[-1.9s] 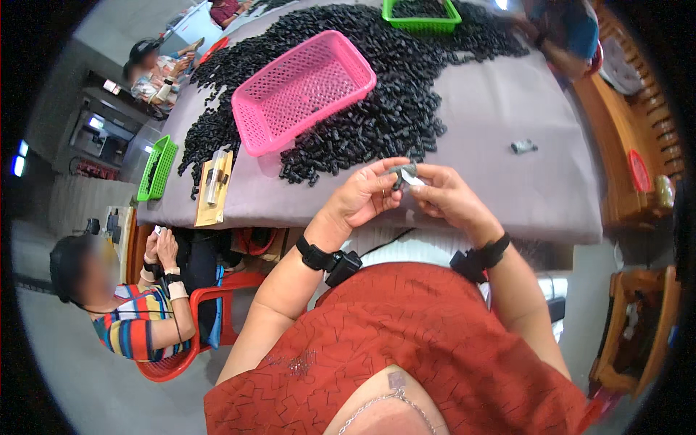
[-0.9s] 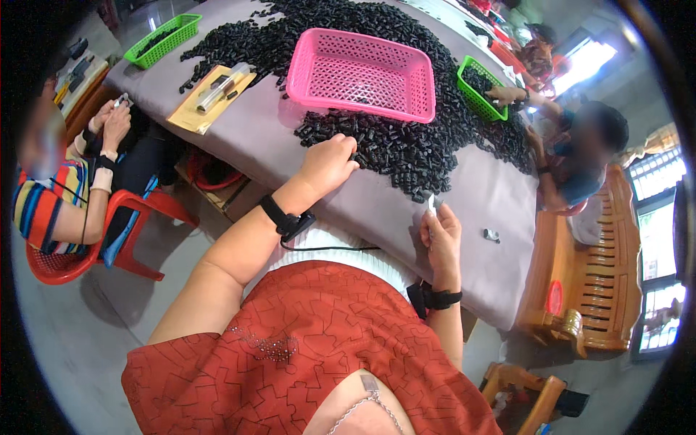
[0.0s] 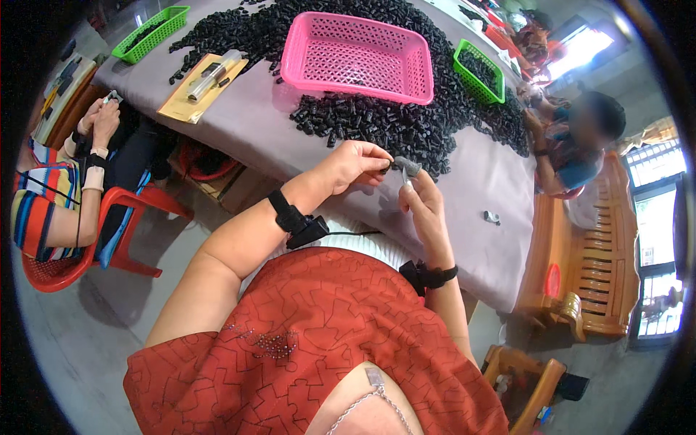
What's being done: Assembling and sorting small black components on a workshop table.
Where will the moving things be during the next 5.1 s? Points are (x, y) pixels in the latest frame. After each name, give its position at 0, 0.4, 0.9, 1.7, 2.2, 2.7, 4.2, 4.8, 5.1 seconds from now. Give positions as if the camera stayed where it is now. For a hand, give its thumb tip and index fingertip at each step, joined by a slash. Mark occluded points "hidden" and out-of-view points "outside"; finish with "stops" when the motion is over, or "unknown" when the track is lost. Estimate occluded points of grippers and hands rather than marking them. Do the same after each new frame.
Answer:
small white-handled trimming knife: (407, 182) (395, 184) (389, 192) (392, 190) (399, 185) (397, 186) (389, 191) stops
small black component: (386, 169) (379, 170) (377, 175) (379, 182) (375, 172) (376, 166) (378, 181) stops
left hand: (386, 162)/(390, 161) (374, 163)/(383, 162) (374, 164)/(383, 162) (378, 171)/(388, 165) (374, 163)/(382, 161) (373, 158)/(384, 158) (378, 171)/(389, 164) stops
right hand: (404, 185)/(400, 168) (393, 191)/(391, 176) (390, 197)/(388, 170) (390, 193)/(382, 178) (397, 188)/(391, 173) (396, 188)/(390, 174) (389, 197)/(382, 176) stops

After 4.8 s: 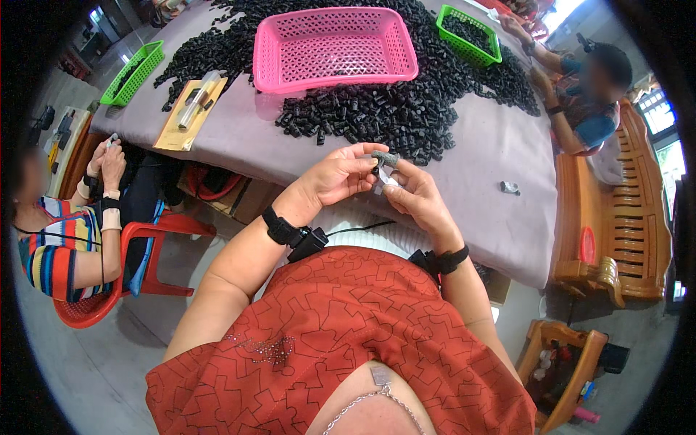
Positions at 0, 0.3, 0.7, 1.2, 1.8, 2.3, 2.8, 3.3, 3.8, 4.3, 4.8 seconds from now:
small black component: (376, 170) (378, 170) (376, 169) (353, 119) hidden hidden hidden hidden hidden hidden hidden
small black component: hidden hidden hidden hidden (320, 139) (328, 140) (368, 156) (371, 167) (373, 169) (375, 166) (364, 153)
left hand: (373, 160)/(386, 150) (374, 164)/(388, 152) (373, 161)/(388, 151) (346, 112)/(352, 105) (321, 126)/(318, 126) (329, 144)/(330, 133) (363, 151)/(370, 147) (367, 157)/(378, 151) (369, 159)/(380, 152) (370, 158)/(383, 152) (358, 146)/(368, 143)

